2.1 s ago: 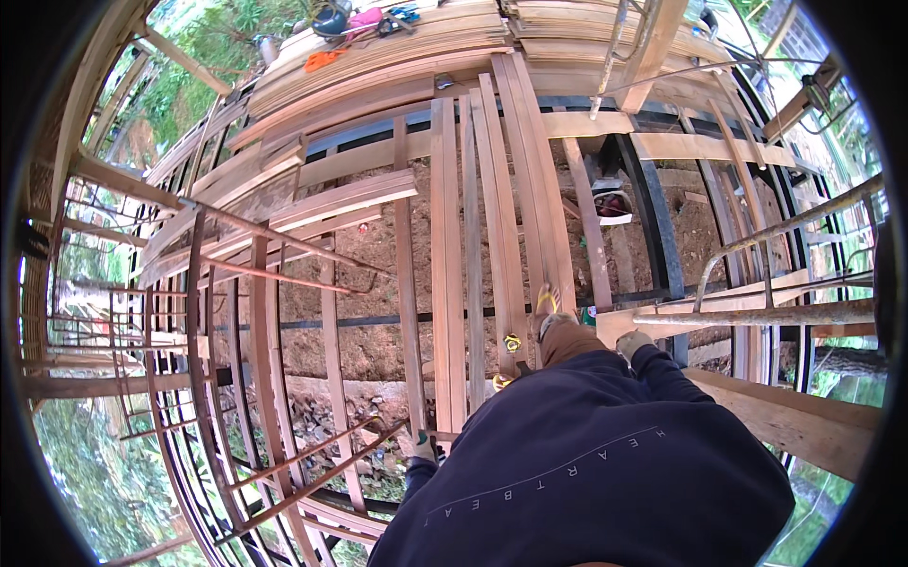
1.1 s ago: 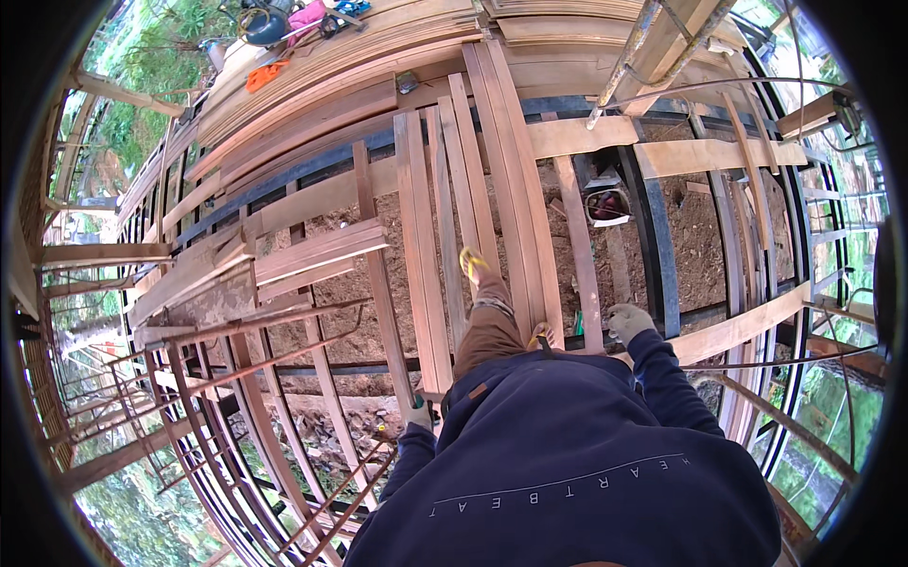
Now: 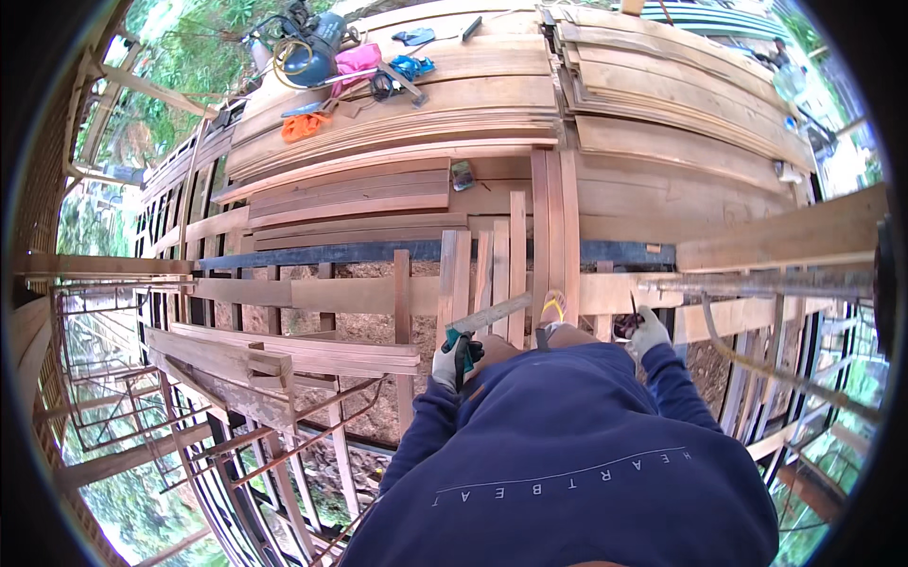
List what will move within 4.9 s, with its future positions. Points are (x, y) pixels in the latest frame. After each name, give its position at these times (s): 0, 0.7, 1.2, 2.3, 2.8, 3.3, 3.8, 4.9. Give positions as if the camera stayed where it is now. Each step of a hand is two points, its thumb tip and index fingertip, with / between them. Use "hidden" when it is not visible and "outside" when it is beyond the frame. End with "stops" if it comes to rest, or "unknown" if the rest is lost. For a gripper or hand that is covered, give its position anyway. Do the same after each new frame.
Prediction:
try square with teal handle: (478, 322) (422, 164) (490, 99) (465, 83) stops
left hand: (465, 333)/(470, 332) (407, 197)/(416, 197) (443, 287)/(453, 293) (436, 250)/(444, 252) (433, 257)/(440, 255) (411, 231)/(416, 233) (359, 211)/(366, 214) (331, 104)/(335, 106)
right hand: (636, 319)/(633, 306) (493, 162)/(488, 168) (523, 121)/(528, 126) (491, 94)/(495, 95) (500, 96)/(505, 92) (465, 116)/(468, 114) (374, 93)/(370, 87) (372, 108)/(370, 105)

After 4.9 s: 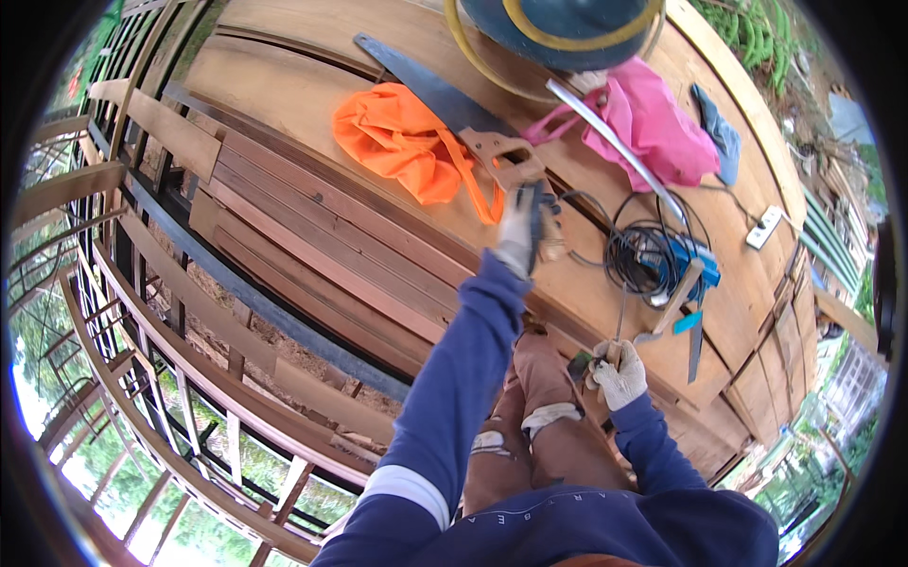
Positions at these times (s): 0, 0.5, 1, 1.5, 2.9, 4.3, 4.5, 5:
hand saw with wooden handle: (454, 111) (449, 108) (374, 362) (390, 488) outside (219, 499) (214, 494) (213, 483)
metal file with wooden handle: (616, 347) (596, 371) (565, 394) hidden (239, 469) (178, 480) (181, 491) (192, 496)
left hand: (516, 185)/(515, 178) (508, 184)/(504, 161) (378, 427)/(363, 403) (425, 526)/(412, 508) (337, 565)/(339, 564) (232, 502)/(237, 509) (220, 496)/(227, 502) (218, 489)/(225, 491)
right hand: (597, 372)/(599, 358) (585, 398)/(586, 386) (553, 390)/(539, 373) (446, 437)/(440, 428) (215, 440)/(215, 429) (178, 475)/(176, 466) (176, 484)/(175, 480) (182, 483)/(187, 488)

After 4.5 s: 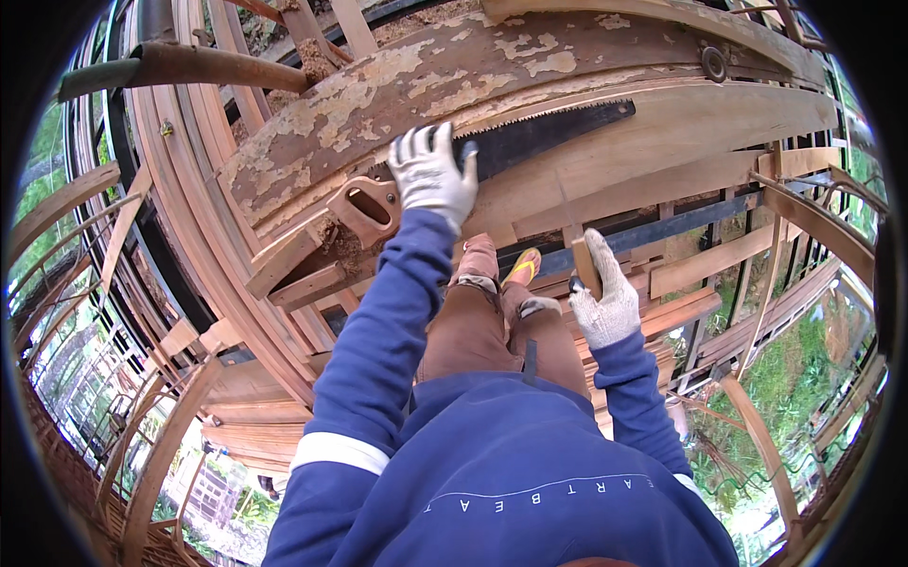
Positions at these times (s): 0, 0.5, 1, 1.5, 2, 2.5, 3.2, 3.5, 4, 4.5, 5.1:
hand saw with wooden handle: (485, 152) (500, 148) (497, 149) (498, 146) (498, 144) (496, 147) (496, 142) (498, 144) (508, 145) (494, 147) (497, 148)
metal file with wooden handle: (576, 238) (546, 170) (543, 163) (538, 160) (535, 158) (520, 149) (540, 155) (540, 160) (526, 141) (545, 163) (534, 170)
left hand: (468, 146)/(441, 121) (478, 136)/(459, 123) (476, 131)/(457, 126) (476, 131)/(458, 125) (478, 131)/(457, 125) (476, 136)/(458, 128) (476, 130)/(460, 126) (477, 133)/(460, 127) (486, 133)/(470, 127) (473, 130)/(459, 121) (478, 136)/(464, 127)
right hand: (585, 288)/(595, 235) (578, 216)/(562, 165) (579, 209)/(556, 162) (575, 218)/(549, 165) (572, 217)/(547, 164) (554, 200)/(530, 150) (571, 210)/(551, 160) (568, 215)/(549, 164) (558, 192)/(533, 141) (578, 213)/(555, 161) (558, 226)/(544, 170)

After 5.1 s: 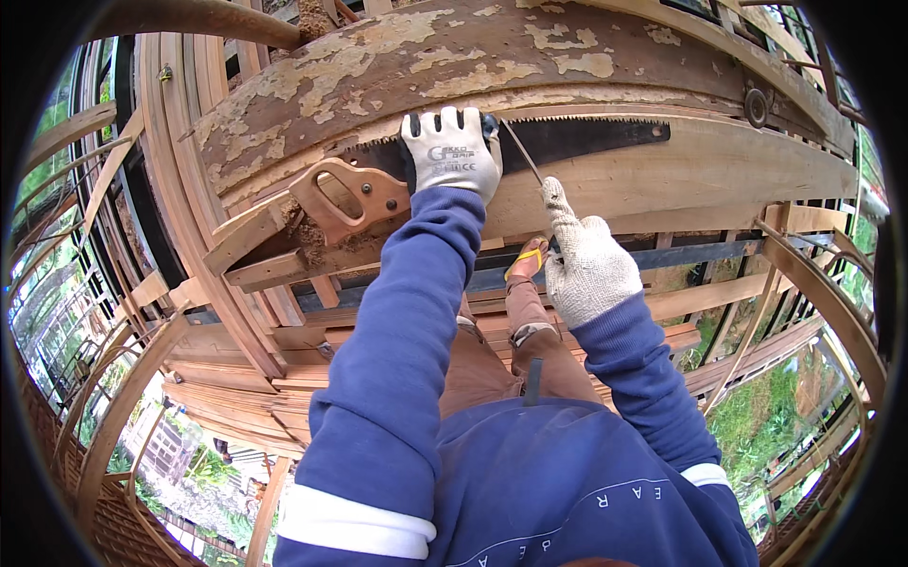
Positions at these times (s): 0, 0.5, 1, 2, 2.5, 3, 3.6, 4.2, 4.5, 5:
metal file with wooden handle: (542, 183) (516, 127) (596, 178) (559, 156) (626, 150) (578, 171) (573, 164) (590, 110) (577, 169) (553, 150)
right hand: (557, 252)/(555, 185) (534, 190)/(522, 135) (610, 233)/(608, 177) (578, 221)/(569, 159) (639, 218)/(637, 153) (597, 237)/(591, 176) (598, 232)/(588, 173) (617, 188)/(598, 115) (600, 232)/(590, 170) (582, 215)/(563, 153)

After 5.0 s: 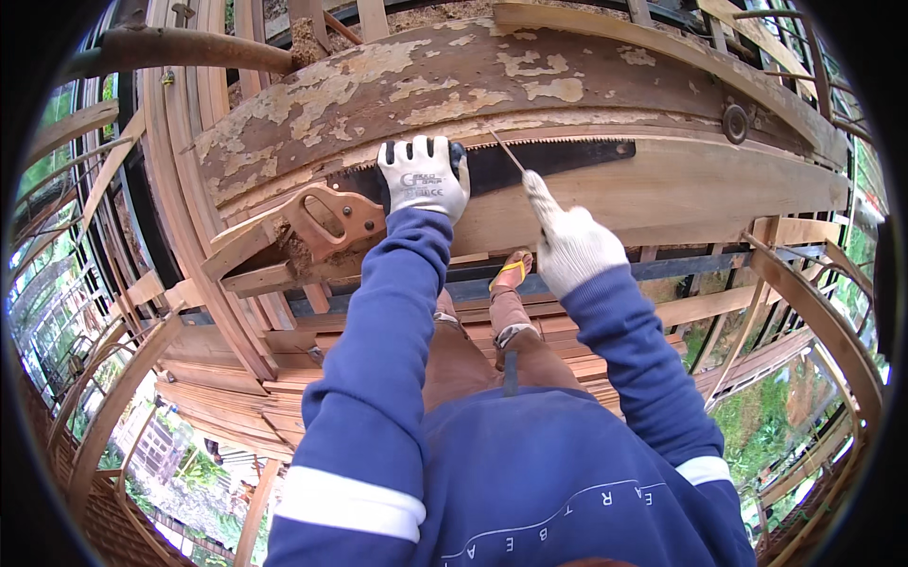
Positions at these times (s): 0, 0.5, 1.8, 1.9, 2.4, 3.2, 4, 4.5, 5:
metal file with wooden handle: (524, 173) (573, 189) (546, 190) (539, 173) (570, 183) (551, 189) (572, 196) (559, 189) (555, 140)
right hand: (549, 234)/(532, 176) (587, 249)/(589, 186) (567, 252)/(560, 192) (559, 235)/(549, 176) (590, 241)/(579, 181) (565, 254)/(563, 198) (586, 252)/(584, 193) (576, 252)/(573, 192) (582, 209)/(571, 149)

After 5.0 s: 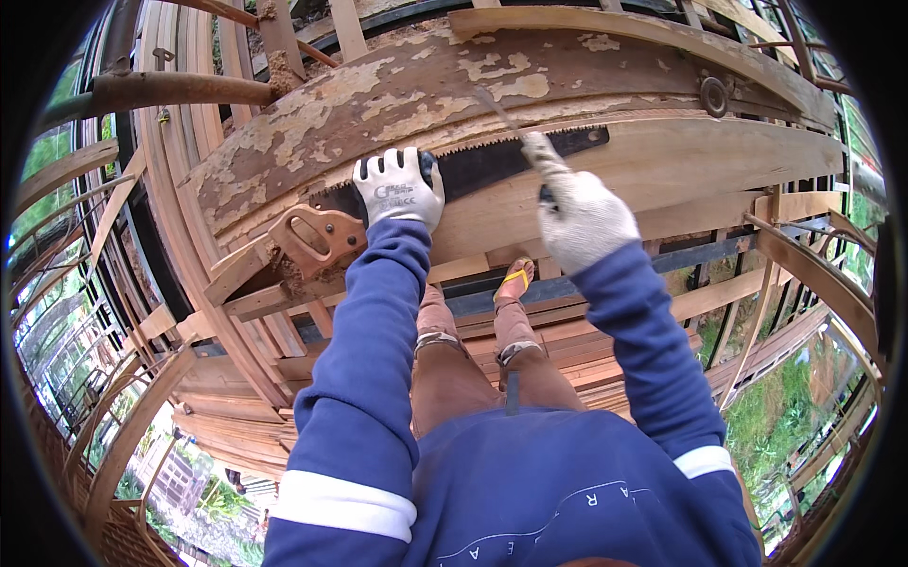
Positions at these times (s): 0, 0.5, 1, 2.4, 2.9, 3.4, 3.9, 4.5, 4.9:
metal file with wooden handle: (522, 137) (544, 187) (519, 154) (530, 156) (563, 183) (552, 179) (568, 145) (564, 188) (561, 180)
right hand: (559, 203)/(538, 144) (569, 244)/(553, 185) (553, 212)/(530, 157) (558, 214)/(541, 158) (583, 235)/(570, 179) (580, 237)/(561, 176) (585, 200)/(579, 141) (589, 246)/(575, 187) (583, 239)/(569, 176)

